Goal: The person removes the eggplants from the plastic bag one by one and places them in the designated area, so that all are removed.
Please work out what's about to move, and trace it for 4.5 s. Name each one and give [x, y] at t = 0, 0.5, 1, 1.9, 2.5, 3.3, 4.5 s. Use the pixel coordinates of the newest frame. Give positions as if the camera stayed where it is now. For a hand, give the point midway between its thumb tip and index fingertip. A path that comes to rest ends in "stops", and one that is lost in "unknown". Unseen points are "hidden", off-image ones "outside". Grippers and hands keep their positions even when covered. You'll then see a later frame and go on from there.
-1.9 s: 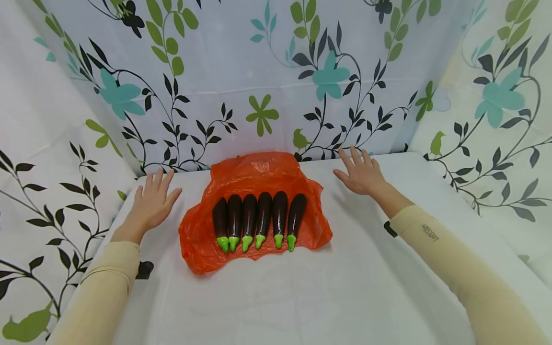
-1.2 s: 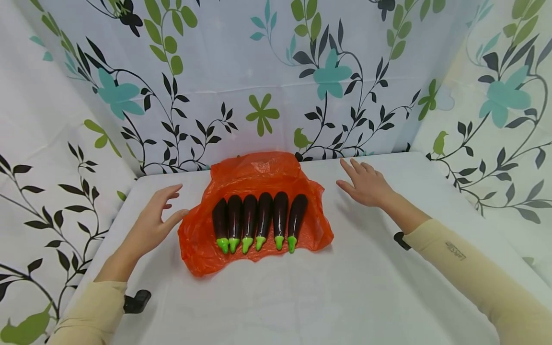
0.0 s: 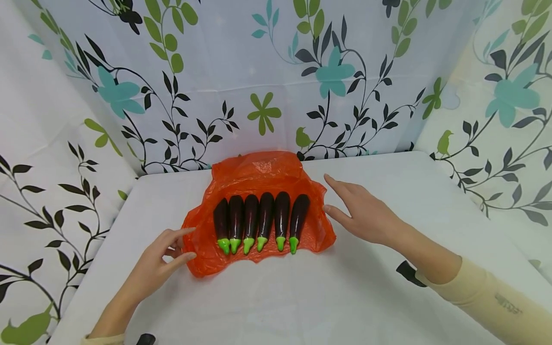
right hand: [321, 193] [311, 205] [299, 221] [284, 228] [287, 221] [286, 222] [288, 237]

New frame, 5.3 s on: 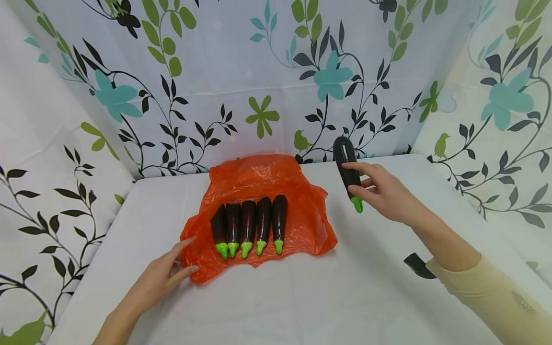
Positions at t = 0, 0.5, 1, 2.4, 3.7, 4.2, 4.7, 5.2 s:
purple eggplant with green stem: [348, 171] [361, 172] [352, 184] [345, 187] stops
right hand: [341, 179] [351, 176] [342, 186] [337, 187] [330, 181] [302, 204] [283, 215] [276, 219]

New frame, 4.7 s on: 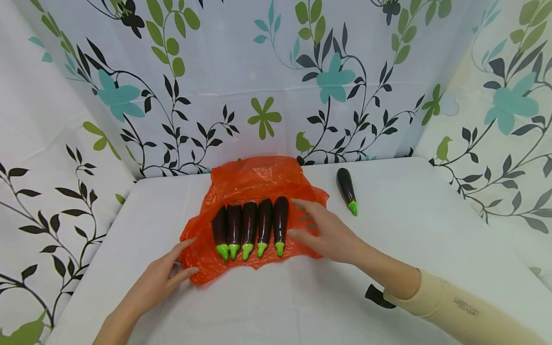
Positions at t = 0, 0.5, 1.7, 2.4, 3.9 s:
purple eggplant with green stem: [280, 223] [280, 223] [280, 223] [283, 223] [281, 241]
right hand: [285, 217] [277, 221] [271, 228] [272, 228] [275, 256]

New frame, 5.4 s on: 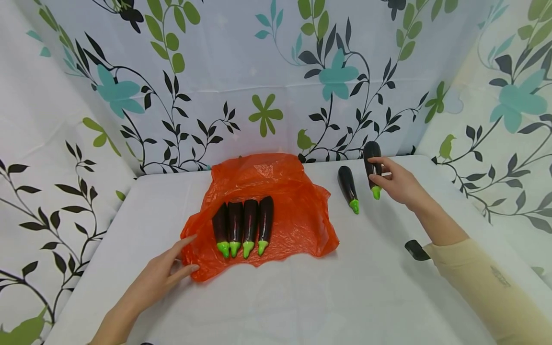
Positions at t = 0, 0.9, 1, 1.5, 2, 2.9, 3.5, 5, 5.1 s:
purple eggplant with green stem: [373, 168] [365, 188] stops
right hand: [363, 168] [355, 187] [355, 187] [353, 187] [354, 185] [348, 175] [331, 181] [274, 225] [273, 225]

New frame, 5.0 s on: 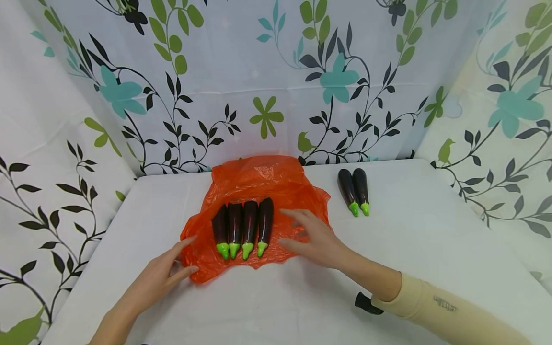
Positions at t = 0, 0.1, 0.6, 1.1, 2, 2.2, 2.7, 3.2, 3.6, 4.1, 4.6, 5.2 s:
purple eggplant with green stem: [265, 224] [265, 224] [265, 224] [265, 224] [264, 225] [264, 225] [273, 224] [275, 227] [275, 237] [276, 237] [330, 177] [373, 163]
right hand: [275, 226] [273, 226] [262, 229] [257, 231] [255, 233] [255, 234] [261, 230] [266, 234] [269, 246] [274, 253] [326, 191] [365, 165]

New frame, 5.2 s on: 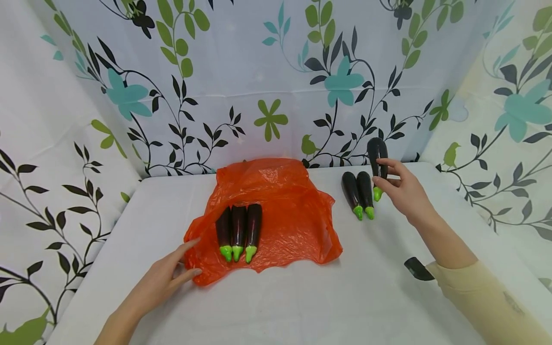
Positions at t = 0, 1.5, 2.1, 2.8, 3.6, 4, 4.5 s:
purple eggplant with green stem: [379, 166] [381, 190] stops
right hand: [370, 168] [372, 191] [372, 192] [377, 182] [354, 169] [333, 186] [309, 208]

